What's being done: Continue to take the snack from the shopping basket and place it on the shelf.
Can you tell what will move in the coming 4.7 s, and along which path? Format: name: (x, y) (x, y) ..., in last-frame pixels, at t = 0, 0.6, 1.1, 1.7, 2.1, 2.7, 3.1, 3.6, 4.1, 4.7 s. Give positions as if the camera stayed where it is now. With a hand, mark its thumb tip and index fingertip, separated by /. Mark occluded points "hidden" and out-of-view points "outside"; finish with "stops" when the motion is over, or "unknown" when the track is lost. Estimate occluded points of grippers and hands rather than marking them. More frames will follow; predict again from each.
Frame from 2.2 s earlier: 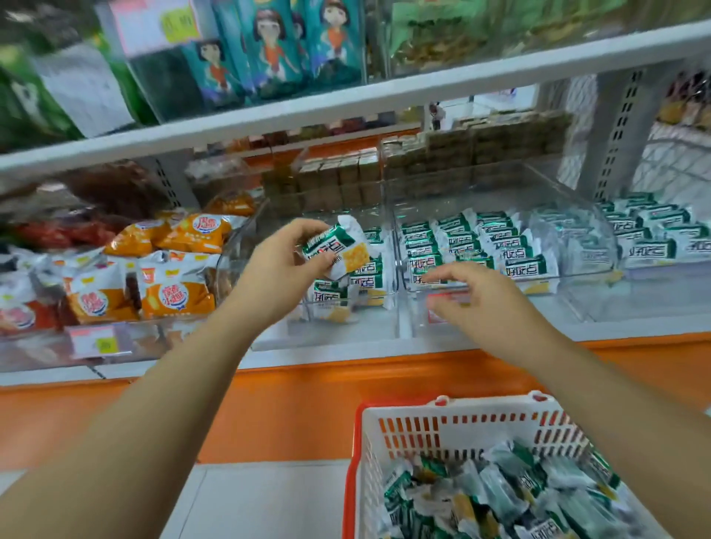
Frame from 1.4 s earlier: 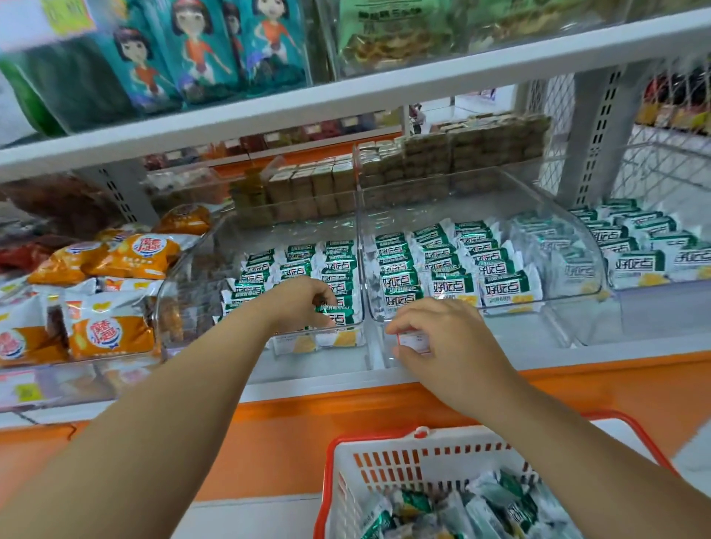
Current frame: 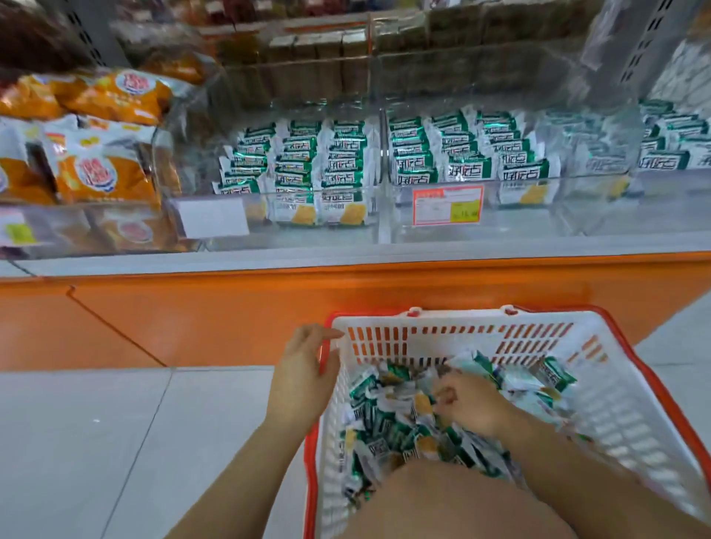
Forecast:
green and white cracker packet: (420, 407) (409, 412) (419, 277) (444, 151) (416, 189) (422, 189) stops
green and white cracker packet: hidden hidden hidden hidden hidden (494, 405) (492, 426) (495, 378) (515, 213) (480, 183)
left hand: (333, 347)/(340, 330) (344, 379)/(350, 358) (412, 298)/(402, 260) (380, 189)/(382, 157) (374, 198)/(382, 163) (402, 332)/(416, 314) (413, 422)/(416, 396) (436, 388)/(441, 360) (505, 234)/(504, 208) (417, 201)/(412, 180)
right hand: (438, 403)/(444, 413) (406, 425)/(409, 406) (432, 259)/(426, 215) (454, 156)/(467, 131) (426, 192)/(427, 173) (444, 293)/(441, 295) (500, 432)/(475, 403) (495, 382)/(485, 360) (507, 228)/(506, 191) (485, 186)/(481, 168)

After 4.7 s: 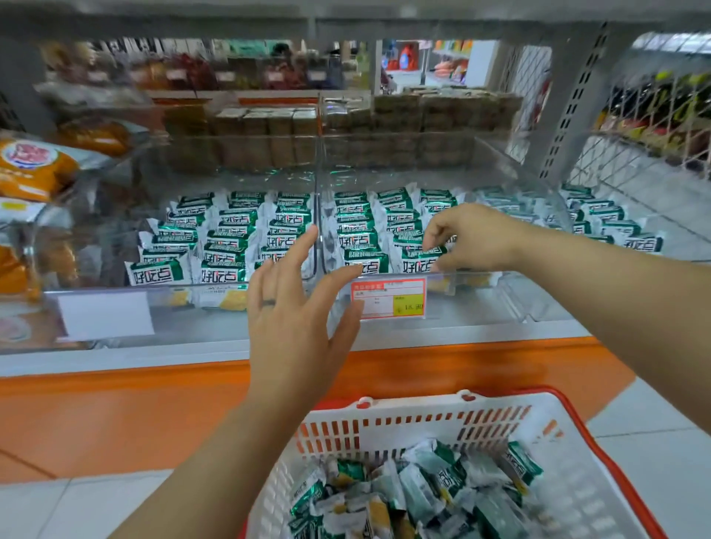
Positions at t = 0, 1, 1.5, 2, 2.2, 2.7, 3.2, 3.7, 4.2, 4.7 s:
green and white cracker packet: (424, 268) (427, 283) stops
green and white cracker packet: hidden hidden (479, 474) (484, 428) (506, 398) (512, 209) (481, 274) stops
left hand: (356, 294)/(351, 267) (391, 486)/(404, 459) (391, 522)/(385, 487) (410, 472)/(416, 445) (458, 424)/(463, 385) (504, 222)/(505, 191) (473, 274)/(474, 257) (500, 233)/(496, 214) (400, 462)/(404, 442) (369, 522)/(373, 474)
right hand: (430, 268)/(424, 251) (496, 501)/(472, 469) (519, 494)/(490, 481) (484, 437)/(493, 428) (505, 399)/(531, 394) (624, 265)/(613, 225) (582, 284)/(577, 246) (584, 312)/(568, 300) (511, 525)/(501, 500) (475, 532)/(500, 491)

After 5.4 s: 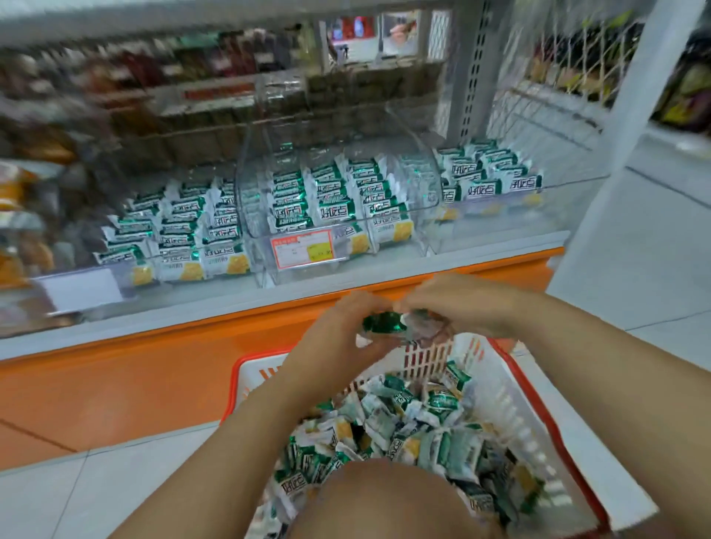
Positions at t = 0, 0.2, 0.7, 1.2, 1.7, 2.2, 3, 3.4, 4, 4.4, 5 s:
green and white cracker packet: (402, 325) (417, 276) (492, 167) (461, 190) (449, 203) (450, 210) stops
green and white cracker packet: hidden hidden hidden hidden hidden hidden (462, 437) (486, 320) (493, 229) (520, 150) (495, 197)
left hand: (400, 338)/(407, 305) (418, 280)/(412, 269) (457, 167)/(448, 166) (447, 202)/(451, 166) (440, 203)/(450, 168) (418, 293)/(427, 288) (388, 420)/(388, 401) (507, 338)/(504, 293) (501, 217)/(490, 201) (518, 152)/(516, 128) (487, 204)/(485, 185)
right hand: (388, 307)/(416, 322) (432, 237)/(421, 250) (500, 178)/(520, 152) (464, 183)/(461, 170) (451, 206)/(449, 185) (452, 291)/(449, 292) (466, 436)/(447, 415) (487, 313)/(489, 318) (506, 237)/(495, 217) (551, 184)/(563, 154) (553, 199)/(555, 166)

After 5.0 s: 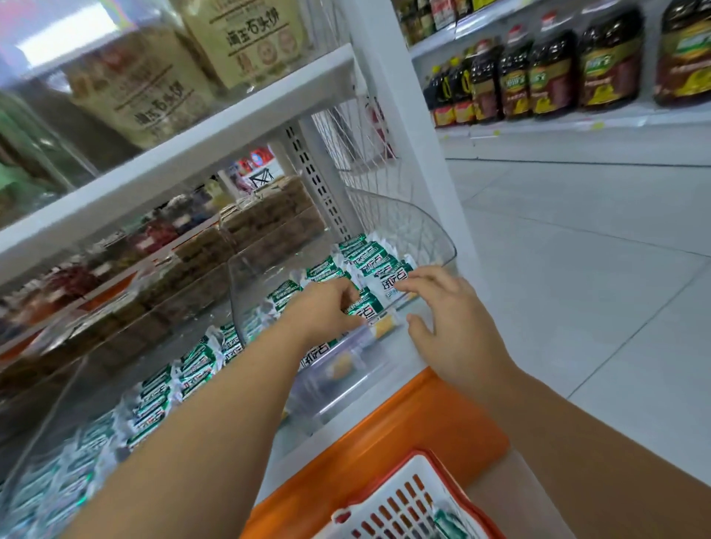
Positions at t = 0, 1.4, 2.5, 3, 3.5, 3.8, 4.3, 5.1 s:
green and white cracker packet: hidden outside (239, 437) (392, 273) (407, 282) stops
green and white cracker packet: (449, 526) (449, 526) (449, 526) (449, 526) (449, 526) (449, 526) (451, 527) outside
left hand: (365, 323)/(353, 305) outside (242, 440)/(217, 429) (385, 271)/(376, 252) (404, 285)/(395, 271) (344, 293)/(352, 278) outside outside
right hand: (409, 309)/(393, 273) outside (281, 443)/(289, 430) (439, 329)/(413, 275) (429, 338)/(418, 273) (432, 393)/(413, 350) outside/(426, 538) outside

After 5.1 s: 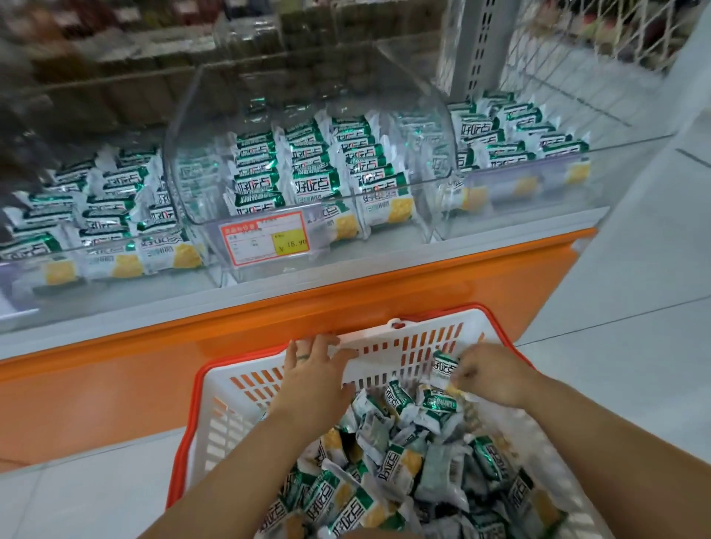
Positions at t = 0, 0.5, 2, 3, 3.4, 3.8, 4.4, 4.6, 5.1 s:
green and white cracker packet: (447, 372) (511, 269) (585, 175) stops
green and white cracker packet: hidden hidden hidden (433, 392) (526, 317) (556, 199) (533, 166) (534, 175) (530, 185)
left hand: (356, 373)/(359, 337) (528, 258)/(527, 238) (579, 133)/(600, 120) (373, 383)/(381, 355) (565, 353)/(544, 282) (556, 206)/(554, 169) (511, 165)/(510, 152) (506, 172)/(512, 163) (458, 208)/(467, 200)
right hand: (457, 379)/(461, 390) (555, 276)/(569, 269) (543, 260)/(534, 262) (411, 400)/(425, 380) (504, 256)/(513, 301) (562, 207)/(554, 181) (589, 172)/(626, 119) (589, 176)/(629, 119) (493, 299)/(480, 285)

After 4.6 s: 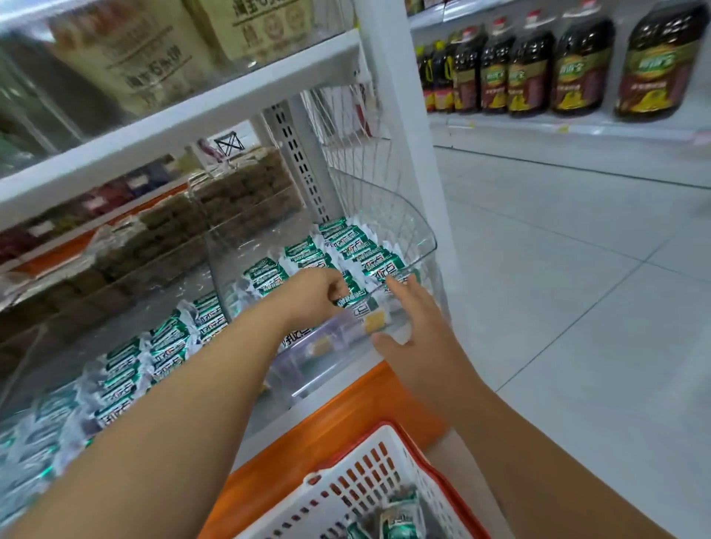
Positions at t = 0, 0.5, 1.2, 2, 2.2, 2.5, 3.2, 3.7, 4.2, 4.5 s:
green and white cracker packet: hidden hidden outside (262, 483) (273, 343) (300, 303) (311, 337) (321, 350) stops
green and white cracker packet: (401, 522) (401, 522) (401, 522) (401, 522) (401, 522) (401, 522) (401, 522) (401, 522) (400, 521) (347, 536)
left hand: (338, 309)/(339, 301) (254, 415)/(262, 401) outside outside/(210, 505) (215, 451)/(195, 405) (245, 438)/(233, 405) (242, 440)/(238, 413) outside outside outside
right hand: (370, 322)/(382, 263) (353, 452)/(345, 434) outside outside/(193, 504) (246, 375)/(228, 342) (291, 315)/(282, 297) (293, 319)/(287, 321) (357, 536)/(353, 525) outside (350, 530)/outside

